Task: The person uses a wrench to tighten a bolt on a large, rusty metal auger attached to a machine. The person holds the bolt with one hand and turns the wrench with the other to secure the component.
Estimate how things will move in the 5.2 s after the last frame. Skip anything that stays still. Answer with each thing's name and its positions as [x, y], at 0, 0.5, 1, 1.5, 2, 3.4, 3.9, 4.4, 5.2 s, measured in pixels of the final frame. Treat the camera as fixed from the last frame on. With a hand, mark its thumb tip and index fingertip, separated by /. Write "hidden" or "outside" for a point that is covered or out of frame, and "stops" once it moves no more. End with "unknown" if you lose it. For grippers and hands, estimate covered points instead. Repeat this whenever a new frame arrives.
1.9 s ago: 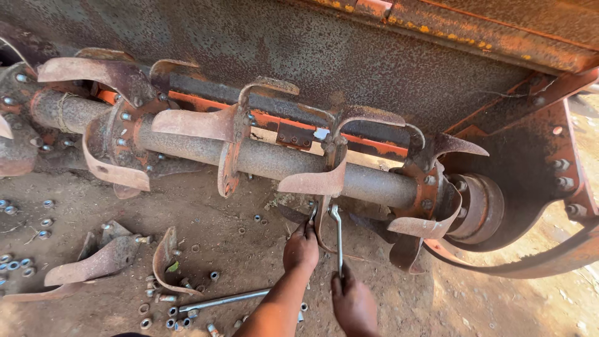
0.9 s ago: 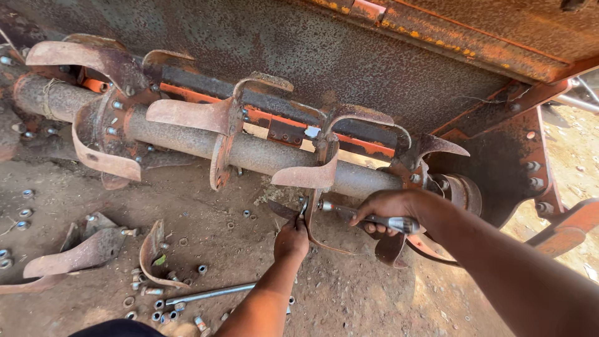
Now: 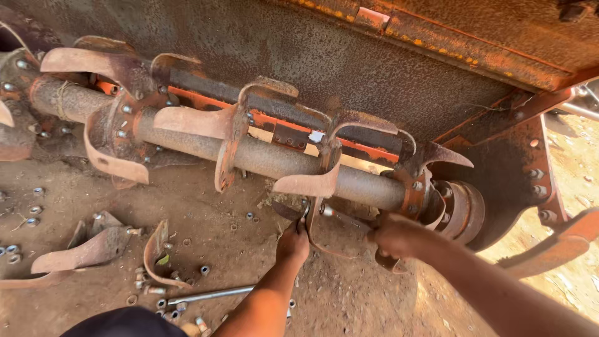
long silver offset ring wrench: [370, 227] [357, 241] [344, 268] [329, 267] [355, 282] [365, 234] [331, 270] [330, 274] [369, 251]
left hand: [302, 219]/[305, 219] [303, 224]/[304, 224] [306, 225]/[308, 225] [304, 222]/[304, 223] [306, 226]/[306, 230] [304, 224]/[305, 229] [300, 224]/[301, 233] [302, 226]/[301, 233] [308, 226]/[306, 234]
right hand: [364, 236]/[370, 242] [350, 244]/[348, 253] [339, 275]/[341, 282] [320, 291]/[321, 279] [346, 292]/[348, 280] [361, 237]/[361, 244] [328, 288]/[337, 287] [324, 290]/[324, 280] [363, 258]/[362, 259]

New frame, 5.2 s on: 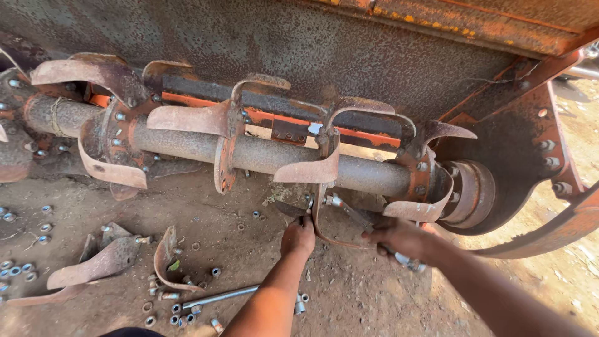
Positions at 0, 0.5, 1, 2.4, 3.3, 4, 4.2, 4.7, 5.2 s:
long silver offset ring wrench: [370, 229] [361, 206] [355, 215] [369, 255] [366, 209] [364, 221] [340, 250] [339, 255] [333, 258]
left hand: [308, 211]/[307, 219] [302, 210]/[303, 219] [301, 215]/[308, 233] [303, 221]/[301, 238] [305, 220]/[306, 230] [303, 221]/[303, 248] stops
right hand: [364, 236]/[364, 237] [353, 214]/[363, 218] [350, 218]/[351, 227] [360, 262]/[362, 252] [358, 217]/[362, 222] [358, 225]/[360, 233] [341, 268]/[346, 258] [337, 277]/[341, 257] [328, 278]/[335, 263]

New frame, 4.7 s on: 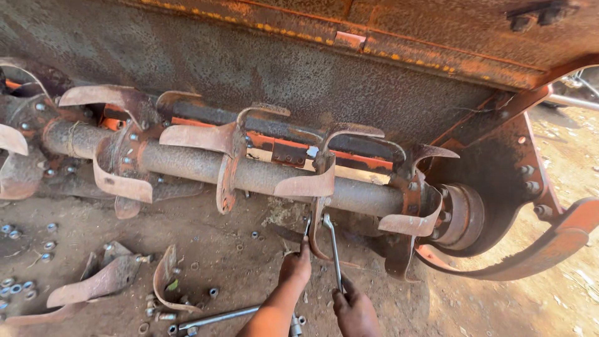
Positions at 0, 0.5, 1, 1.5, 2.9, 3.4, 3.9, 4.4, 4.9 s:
long silver offset ring wrench: [338, 274] [332, 278] [365, 259] [368, 222] [337, 273] [338, 280] [369, 246] [366, 217] [362, 225]
right hand: [336, 296]/[340, 277] [328, 298]/[334, 283] [366, 271]/[362, 270] [361, 225]/[368, 226] [329, 294]/[333, 280] [333, 295]/[336, 282] [367, 256]/[364, 257] [365, 224]/[372, 228] [356, 232]/[362, 236]

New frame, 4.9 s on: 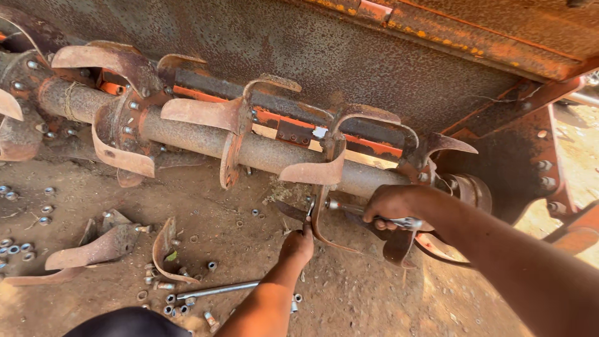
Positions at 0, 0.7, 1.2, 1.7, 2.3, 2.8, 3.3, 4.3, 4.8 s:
long silver offset ring wrench: [371, 214] [336, 260] [334, 264] [359, 248] [377, 213] [347, 251] [343, 261] [373, 234] [369, 220]
right hand: [364, 221]/[369, 226] [329, 274]/[334, 258] [325, 275]/[326, 262] [356, 254]/[350, 255] [369, 217]/[366, 222] [349, 258]/[353, 251] [339, 272]/[337, 264] [369, 237]/[366, 241] [359, 222]/[358, 227]

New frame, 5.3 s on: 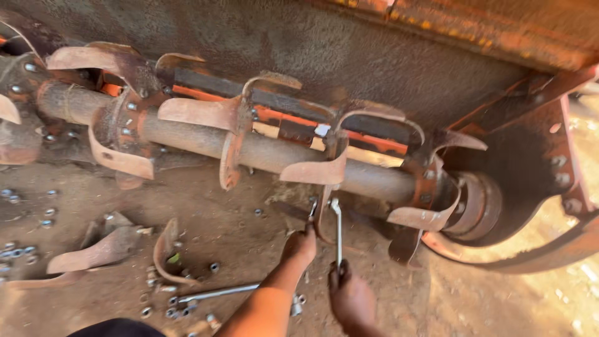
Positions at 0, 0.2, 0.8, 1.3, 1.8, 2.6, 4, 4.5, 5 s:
long silver offset ring wrench: [339, 260] [348, 261] [387, 235] [383, 208] [347, 250] [341, 262] [342, 258] [366, 265] [384, 231]
right hand: [338, 266]/[342, 265] [347, 271]/[351, 260] [384, 242]/[379, 242] [373, 213]/[378, 218] [336, 270]/[342, 257] [338, 271]/[344, 259] [341, 263]/[347, 263] [354, 270]/[359, 263] [380, 238]/[377, 238]

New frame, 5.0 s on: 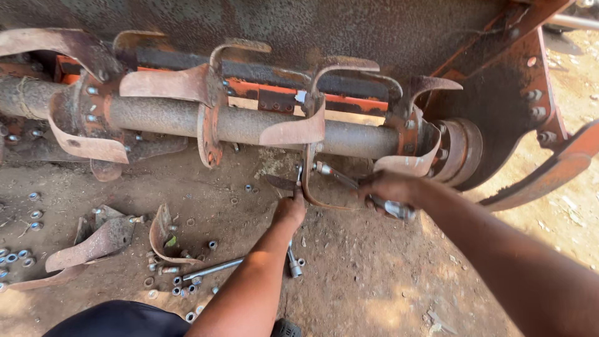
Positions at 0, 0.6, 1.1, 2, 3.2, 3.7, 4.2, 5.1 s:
long silver offset ring wrench: [359, 189] [339, 207] [345, 207] [331, 208] [363, 209] [351, 201] [336, 219] [340, 218]
left hand: [298, 184]/[301, 215] [298, 182]/[302, 213] [298, 185]/[302, 212] [295, 186]/[301, 207] [297, 180]/[294, 168] [296, 182]/[294, 170] [294, 185]/[291, 176] [297, 176]/[296, 171]
right hand: [356, 195]/[354, 197] [326, 213]/[343, 211] [338, 214]/[341, 212] [314, 160]/[316, 181] [332, 183]/[335, 190] [320, 180]/[321, 186] [317, 181]/[320, 167] [324, 175]/[325, 162]

